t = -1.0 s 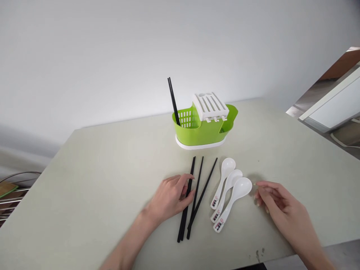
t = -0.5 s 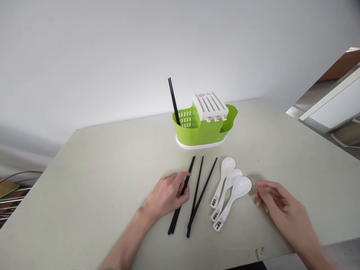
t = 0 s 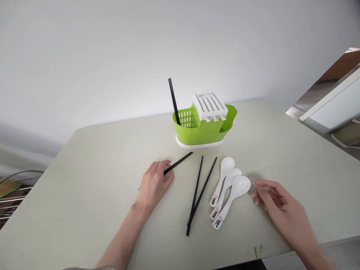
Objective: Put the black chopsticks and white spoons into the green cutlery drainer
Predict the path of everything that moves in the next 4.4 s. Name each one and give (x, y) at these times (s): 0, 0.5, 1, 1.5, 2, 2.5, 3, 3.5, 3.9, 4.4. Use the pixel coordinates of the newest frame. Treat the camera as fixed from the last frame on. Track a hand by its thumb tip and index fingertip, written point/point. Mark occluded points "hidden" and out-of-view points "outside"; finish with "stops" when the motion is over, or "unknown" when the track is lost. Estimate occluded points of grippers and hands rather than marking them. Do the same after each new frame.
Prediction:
pair of black chopsticks: (166, 170) (163, 167) (164, 170) (163, 170) (167, 163) (139, 161) (154, 166) (165, 179) (173, 183) (180, 185)
left hand: (169, 171)/(171, 164) (166, 168)/(165, 162) (167, 168)/(165, 168) (167, 168)/(166, 170) (166, 165)/(166, 166) (146, 154)/(142, 174) (159, 159)/(163, 175) (162, 162)/(164, 176) (173, 170)/(175, 186) (181, 175)/(192, 187)
right hand: (258, 187)/(255, 186) (258, 188)/(255, 186) (257, 188)/(255, 186) (257, 188)/(255, 186) (258, 189)/(255, 186) (258, 189)/(255, 187) (258, 190)/(255, 187) (238, 204)/(232, 198) (197, 216)/(185, 215) (203, 219)/(194, 226)

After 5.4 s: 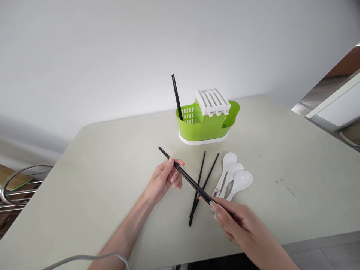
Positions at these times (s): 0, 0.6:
pair of black chopsticks: (186, 176) (176, 163)
left hand: (175, 159)/(185, 167) (158, 148)/(162, 154)
right hand: (212, 202)/(201, 209) (277, 175)/(264, 177)

